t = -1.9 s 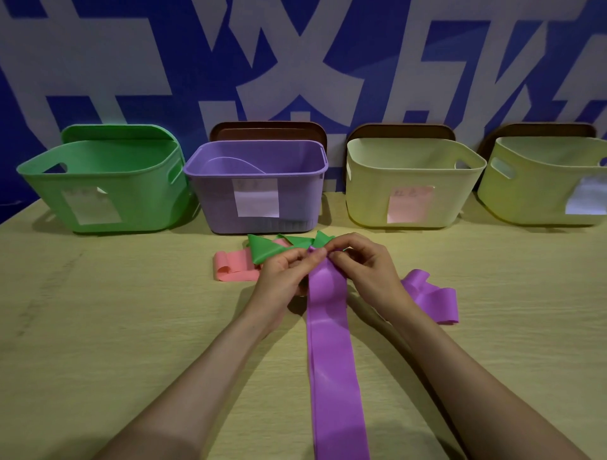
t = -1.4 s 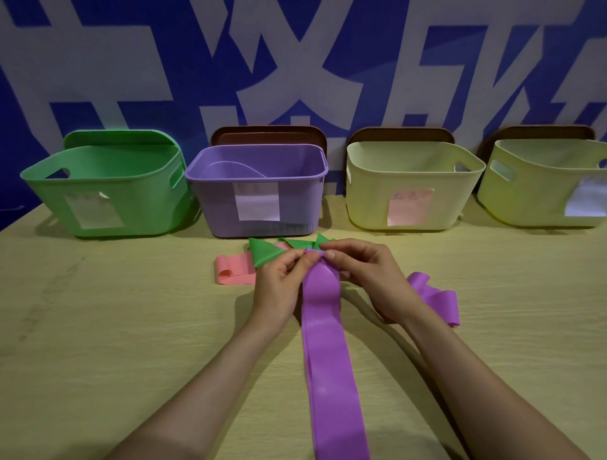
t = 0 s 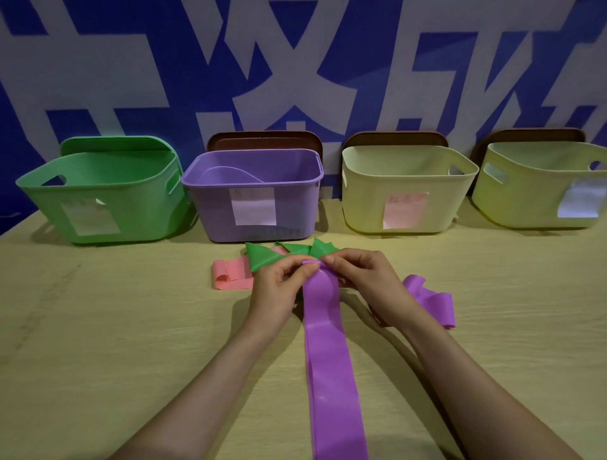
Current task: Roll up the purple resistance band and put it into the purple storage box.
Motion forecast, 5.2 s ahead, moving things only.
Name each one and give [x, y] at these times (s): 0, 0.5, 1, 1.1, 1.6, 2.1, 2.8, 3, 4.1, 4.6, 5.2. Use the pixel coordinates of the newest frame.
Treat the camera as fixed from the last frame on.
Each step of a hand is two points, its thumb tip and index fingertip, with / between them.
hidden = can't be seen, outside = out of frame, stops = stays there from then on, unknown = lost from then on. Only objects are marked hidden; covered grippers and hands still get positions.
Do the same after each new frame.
purple resistance band: [330, 356] [335, 357] [329, 356] [328, 355] [325, 356] [328, 353] [333, 353] [329, 347] [336, 344] [334, 339] [342, 334]
left hand: [315, 263]/[322, 260] [318, 272]/[317, 258] [323, 274]/[310, 255] [321, 272]/[309, 254] [320, 277]/[318, 266] [317, 264]/[307, 254] [321, 265]/[323, 267] [318, 267]/[319, 267] [332, 279]/[329, 270] [318, 265]/[330, 262] [334, 282]/[333, 277]
right hand: [325, 258]/[317, 258] [328, 266]/[322, 259] [327, 265]/[323, 258] [327, 267]/[323, 258] [328, 273]/[325, 267] [322, 265]/[319, 252] [327, 274]/[322, 260] [325, 269]/[320, 255] [327, 270]/[325, 255] [331, 264]/[326, 248] [334, 262]/[331, 254]

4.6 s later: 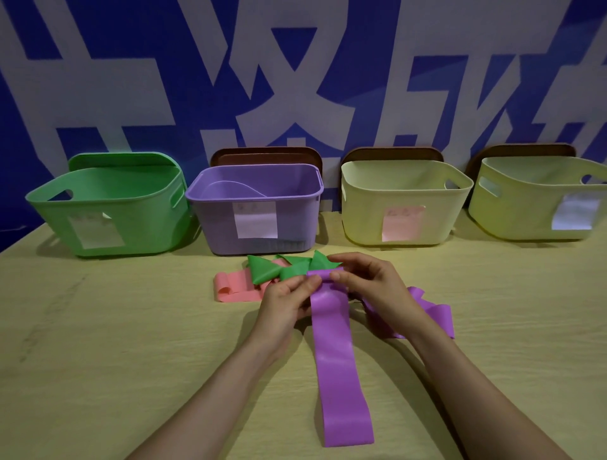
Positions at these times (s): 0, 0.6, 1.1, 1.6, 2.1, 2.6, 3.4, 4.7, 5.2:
purple resistance band: [335, 351] [342, 345] [337, 342] [332, 337] [332, 331] [332, 327] [330, 315] [334, 306] [334, 307]
left hand: [319, 278]/[330, 275] [334, 294]/[333, 289] [327, 280]/[331, 277] [321, 280]/[324, 273] [333, 293]/[329, 283] [320, 278]/[329, 276] [332, 290]/[327, 288] [332, 293]/[333, 287] [329, 282]/[331, 275]
right hand: [332, 276]/[327, 260] [334, 274]/[331, 266] [333, 287]/[329, 275] [329, 277]/[322, 274] [329, 288]/[322, 271] [332, 278]/[322, 271] [332, 273]/[327, 265] [338, 273]/[329, 264] [332, 288]/[330, 272]

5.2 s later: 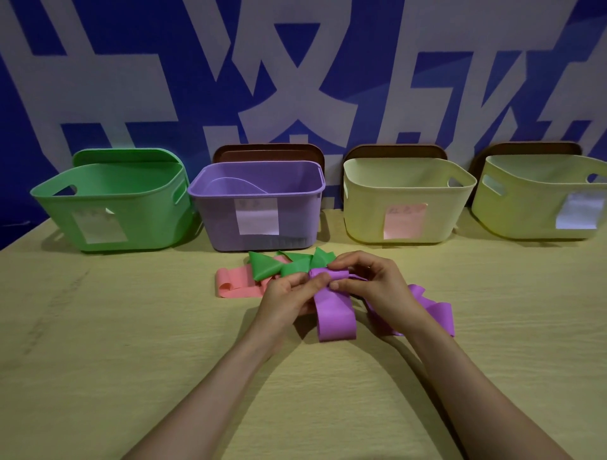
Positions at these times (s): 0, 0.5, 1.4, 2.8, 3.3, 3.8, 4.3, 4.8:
purple resistance band: [334, 304] [331, 298] [326, 286] [330, 274] [332, 269] [328, 248] [253, 98] [266, 200]
left hand: [329, 278]/[332, 272] [324, 280]/[330, 269] [320, 273]/[327, 268] [325, 282]/[322, 252] [322, 273]/[317, 253] [317, 265]/[316, 252] [259, 136]/[254, 117] [238, 202]/[245, 207]
right hand: [332, 285]/[330, 269] [335, 274]/[328, 269] [329, 277]/[327, 258] [327, 281]/[326, 262] [327, 281]/[331, 265] [331, 258]/[333, 237] [257, 112]/[257, 91] [268, 209]/[267, 199]

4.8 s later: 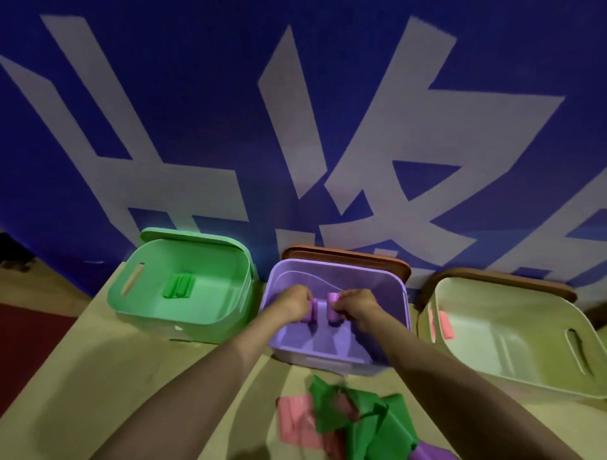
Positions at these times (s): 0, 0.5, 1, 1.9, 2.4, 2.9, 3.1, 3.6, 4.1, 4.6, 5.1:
purple resistance band: [334, 307] [321, 310] [321, 311] [322, 312] [322, 312] [322, 312] hidden hidden hidden hidden hidden
purple resistance band: [432, 452] [432, 452] [432, 452] [432, 452] [432, 452] [432, 452] [442, 450] [426, 437] [428, 444] [434, 428] [435, 412]
green resistance band: [376, 425] [376, 425] [376, 425] [376, 425] [376, 425] [384, 424] [385, 406] [370, 445] outside [394, 457] [387, 459]
left hand: [303, 305]/[309, 304] [299, 310]/[303, 316] [302, 317]/[303, 315] [299, 304]/[306, 300] [361, 315]/[371, 306] [406, 459]/[398, 420] [401, 449]/[392, 425] outside/[391, 455] outside [400, 453]/[407, 444] outside
right hand: [334, 309]/[334, 302] [313, 310]/[324, 313] [313, 309]/[327, 312] [325, 304]/[331, 305] [416, 307]/[412, 300] [432, 457]/[439, 419] outside/[430, 452] outside outside outside [473, 450]/outside

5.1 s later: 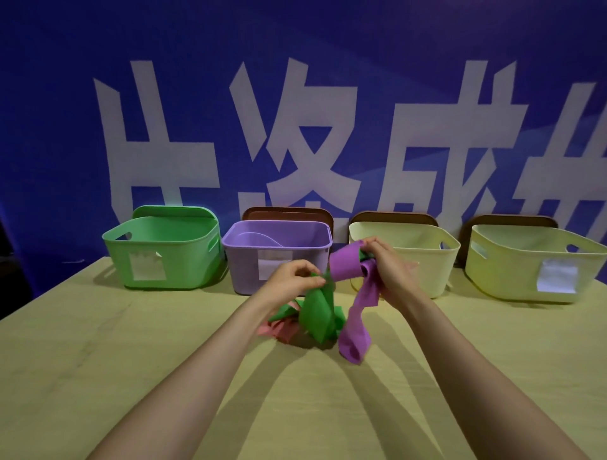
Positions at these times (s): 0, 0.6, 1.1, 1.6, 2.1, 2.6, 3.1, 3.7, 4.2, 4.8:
purple resistance band: [360, 299] [358, 303] [352, 315] [348, 301] [347, 317] [336, 320] [326, 304] [322, 311] [316, 323] [315, 330]
green resistance band: [321, 308] [324, 306] [320, 314] [327, 303] [323, 309] [333, 300] [348, 278] [355, 297] [346, 288] [346, 308]
left hand: [330, 279]/[323, 275] [330, 261]/[329, 265] [324, 263]/[328, 266] [312, 274]/[316, 276] [316, 269]/[314, 272] [308, 265]/[305, 271] [290, 278]/[293, 281] [296, 250]/[298, 257] [285, 254]/[289, 258] [316, 260]/[319, 253]
right hand: [360, 246]/[357, 250] [336, 257]/[349, 243] [338, 272]/[329, 259] [357, 252]/[348, 251] [333, 279]/[333, 280] [329, 271]/[334, 261] [376, 253]/[367, 256] [360, 267]/[360, 273] [371, 248]/[376, 257] [326, 284]/[327, 276]

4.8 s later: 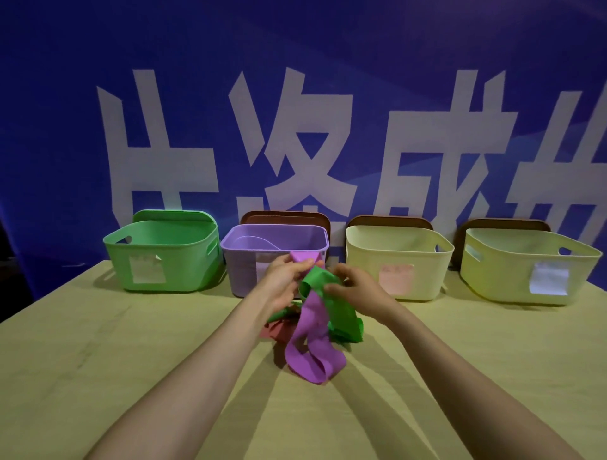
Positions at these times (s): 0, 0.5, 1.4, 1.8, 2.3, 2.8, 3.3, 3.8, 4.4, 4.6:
purple resistance band: [312, 332] [313, 333] [326, 328] [307, 283] [327, 260] [327, 274] [320, 297] [318, 287] [322, 282] [327, 277]
green resistance band: [340, 308] [364, 312] [358, 339] stops
left hand: [312, 263]/[315, 256] [320, 278]/[324, 277] [336, 286]/[333, 282] [325, 233]/[323, 219] [305, 271]/[307, 262] [287, 249]/[287, 249] [300, 233]/[309, 231] [318, 231]/[317, 213] [339, 259]/[343, 260] [338, 295]/[343, 296]
right hand: [321, 286]/[323, 278] [343, 245]/[338, 250] [337, 269]/[329, 291] [330, 260]/[325, 258] [372, 216]/[369, 216] [366, 242]/[369, 241] [353, 272]/[350, 264] [327, 228]/[327, 219] [334, 197]/[327, 191] [345, 193]/[338, 187]

